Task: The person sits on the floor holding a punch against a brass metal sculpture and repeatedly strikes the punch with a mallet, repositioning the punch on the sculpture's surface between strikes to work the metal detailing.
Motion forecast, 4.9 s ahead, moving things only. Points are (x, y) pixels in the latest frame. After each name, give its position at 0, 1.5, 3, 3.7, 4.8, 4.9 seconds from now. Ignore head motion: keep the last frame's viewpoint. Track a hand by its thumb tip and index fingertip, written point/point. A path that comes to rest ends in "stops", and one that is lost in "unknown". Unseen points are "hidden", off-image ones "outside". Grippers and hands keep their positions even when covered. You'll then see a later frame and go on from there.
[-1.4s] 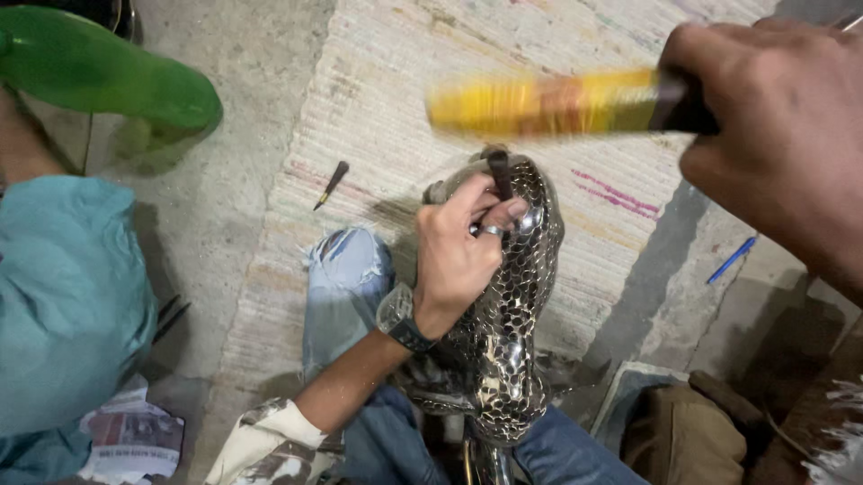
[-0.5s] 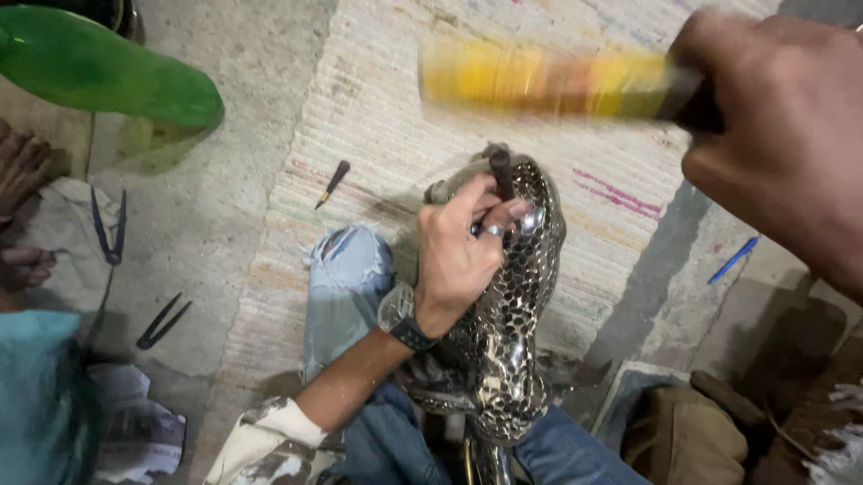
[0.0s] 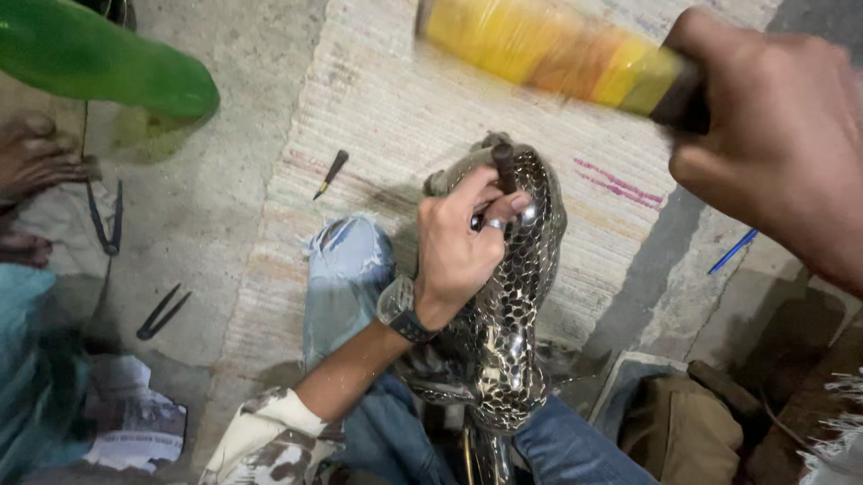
yellow tape-wrapped wooden mallet: (564, 57) (595, 36) (552, 88) (542, 116) (535, 43) (520, 109)
dark metal punch: (504, 172) (506, 174) (508, 173) (498, 175) (474, 167) (474, 169)
left hand: (502, 201)/(516, 177) (498, 199)/(516, 183) (503, 199)/(515, 181) (490, 196)/(506, 182) (474, 190)/(480, 180) (472, 189)/(483, 177)
right hand: (686, 124)/(674, 64) (634, 111)/(648, 50) (671, 134)/(659, 88) (686, 129)/(666, 101) (641, 137)/(632, 88) (647, 129)/(644, 114)

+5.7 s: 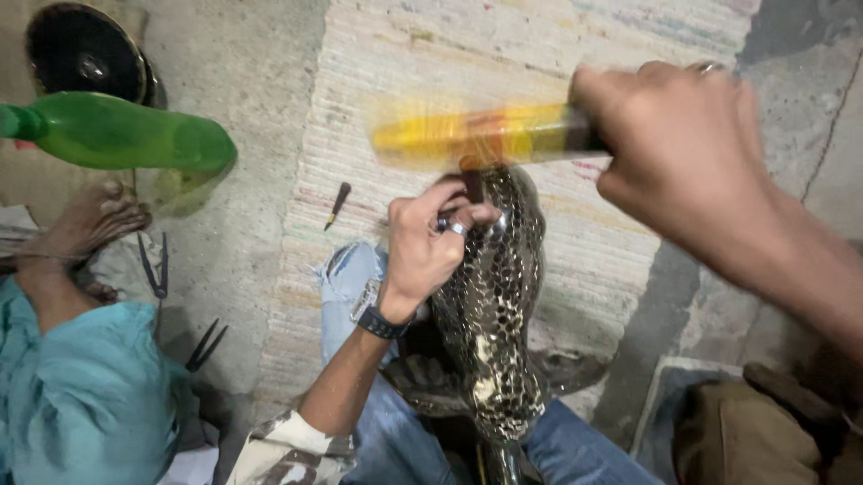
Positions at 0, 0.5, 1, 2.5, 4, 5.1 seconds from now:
yellow tape-wrapped wooden mallet: (496, 135) (504, 131) (485, 105) (513, 133) (561, 70) (511, 125)
left hand: (469, 204)/(484, 188) (463, 203)/(481, 189) (455, 207)/(482, 184) (450, 209)/(476, 196) (442, 211)/(468, 202) (451, 201)/(478, 199)
right hand: (618, 131)/(608, 125) (636, 120)/(639, 116) (613, 143)/(595, 97) (631, 146)/(631, 121) (600, 152)/(617, 118) (629, 144)/(632, 131)

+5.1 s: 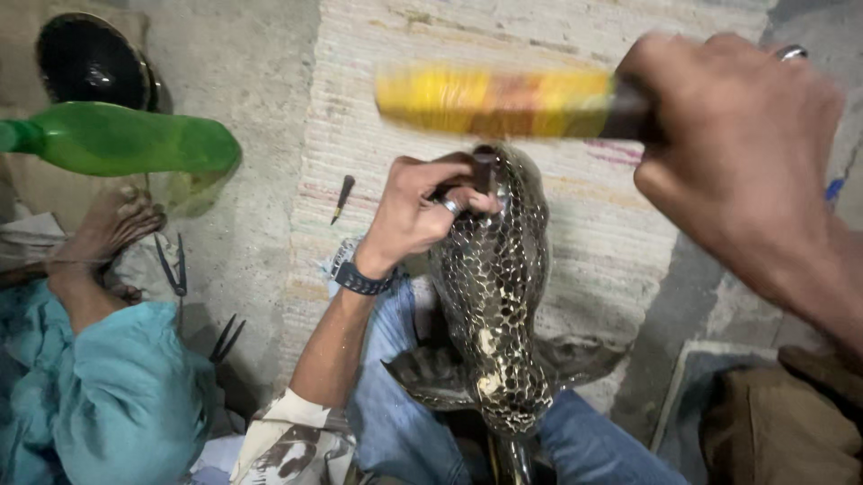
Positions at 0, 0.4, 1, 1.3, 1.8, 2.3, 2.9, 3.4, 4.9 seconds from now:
yellow tape-wrapped wooden mallet: (519, 104) (538, 126) (644, 239) (603, 262) (601, 271) (601, 271) (601, 271) (605, 266) (587, 251)
dark metal punch: (483, 175) (483, 178) (343, 187) (356, 183) (356, 179) (357, 183) (355, 181) (386, 133) hidden
left hand: (460, 187)/(487, 183) (470, 187)/(493, 184) (372, 165)/(365, 158) (380, 145)/(370, 142) (378, 150)/(369, 147) (385, 144)/(374, 138) (380, 151)/(370, 147) (448, 119)/(431, 98) outside/(548, 478)
right hand: (647, 116)/(650, 101) (660, 128)/(657, 119) (611, 276)/(638, 269) (605, 259)/(647, 230) (627, 444)/(615, 417) (661, 478)/(636, 437) (640, 396)/(629, 354) (562, 256)/(600, 232) (544, 268)/(593, 255)

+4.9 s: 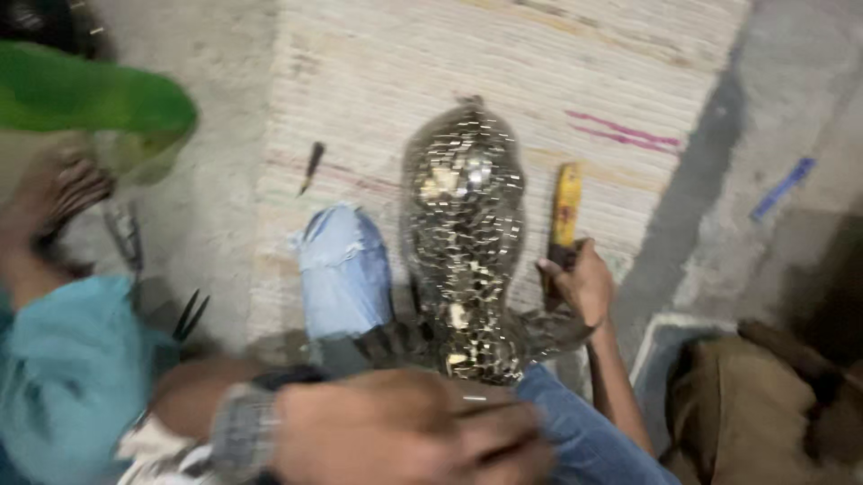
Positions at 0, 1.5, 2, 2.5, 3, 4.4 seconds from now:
yellow tape-wrapped wooden mallet: (564, 229) (516, 243) (489, 251) (482, 234) (474, 196) (469, 181)
left hand: (476, 465)/(520, 447) (447, 263)/(455, 242) (468, 257)/(478, 231) (449, 273)/(457, 248) (439, 266)/(453, 245) (453, 272)/(465, 248)
right hand: (522, 245)/(570, 233) (671, 331)/(678, 244) (662, 313)/(634, 242) (654, 319)/(627, 220) (641, 272)/(615, 217) (641, 265)/(629, 197)

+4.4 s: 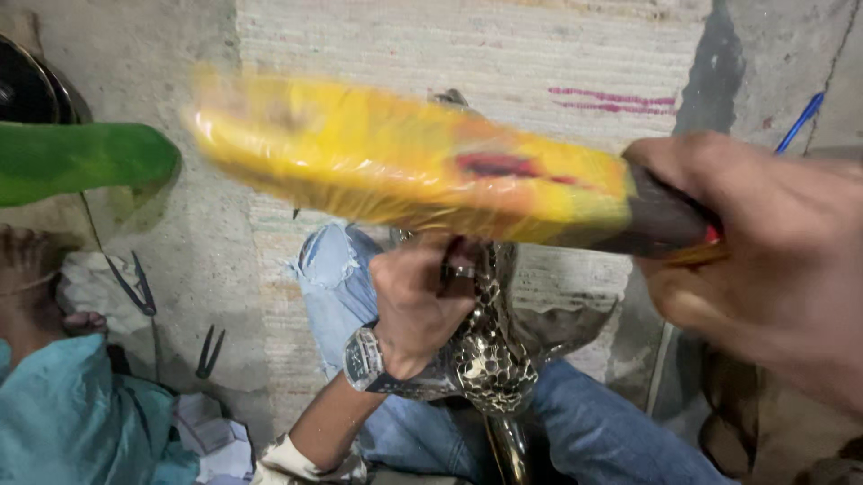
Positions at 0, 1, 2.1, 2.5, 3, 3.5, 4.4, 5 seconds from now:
yellow tape-wrapped wooden mallet: (465, 175) (486, 208) (426, 162) (466, 148) (473, 149) (484, 115) (500, 138) (493, 158)
dark metal punch: (452, 252) (441, 250) (441, 241) (459, 220) (463, 227) (470, 214) stops
left hand: (462, 270)/(471, 245) (447, 244)/(454, 243) (449, 244)/(455, 230) (456, 236)/(470, 219) (458, 245)/(475, 233) (467, 239)/(476, 228) (469, 230)/(474, 227) (471, 231)/(470, 224)
right hand: (656, 239)/(633, 171) (678, 256)/(631, 187) (618, 223)/(587, 162) (649, 228)/(625, 141) (639, 231)/(608, 137) (651, 210)/(643, 122) (646, 223)/(637, 134) (644, 230)/(614, 162)

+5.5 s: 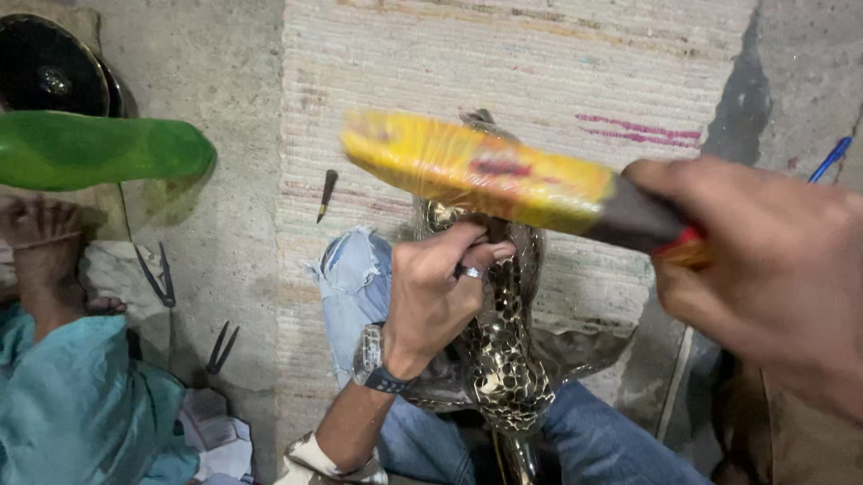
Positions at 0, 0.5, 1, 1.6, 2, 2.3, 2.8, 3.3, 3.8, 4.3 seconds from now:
yellow tape-wrapped wooden mallet: (519, 185) (534, 117) (537, 103) (541, 171) (544, 178) (558, 206) (720, 130) (741, 154) (624, 197) (627, 206)
dark metal punch: (494, 232) (498, 222) (493, 218) (493, 221) (499, 228) (497, 238) (523, 213) (565, 237) stops
left hand: (484, 244)/(493, 231) (481, 243)/(496, 222) (471, 243)/(485, 230) (479, 239)/(486, 222) (482, 246)/(491, 232) (481, 241)/(499, 227) (528, 236)/(543, 186) (546, 236)/(581, 226) (534, 219)/(616, 209) (547, 217)/(614, 208)
right hand: (655, 242)/(633, 174) (654, 220)/(675, 158) (657, 226)/(671, 166) (653, 225)/(623, 152) (683, 274)/(667, 196) (675, 284)/(672, 213) (711, 273)/(734, 260) (705, 275)/(763, 253) (684, 278)/(712, 239) (677, 280)/(708, 235)

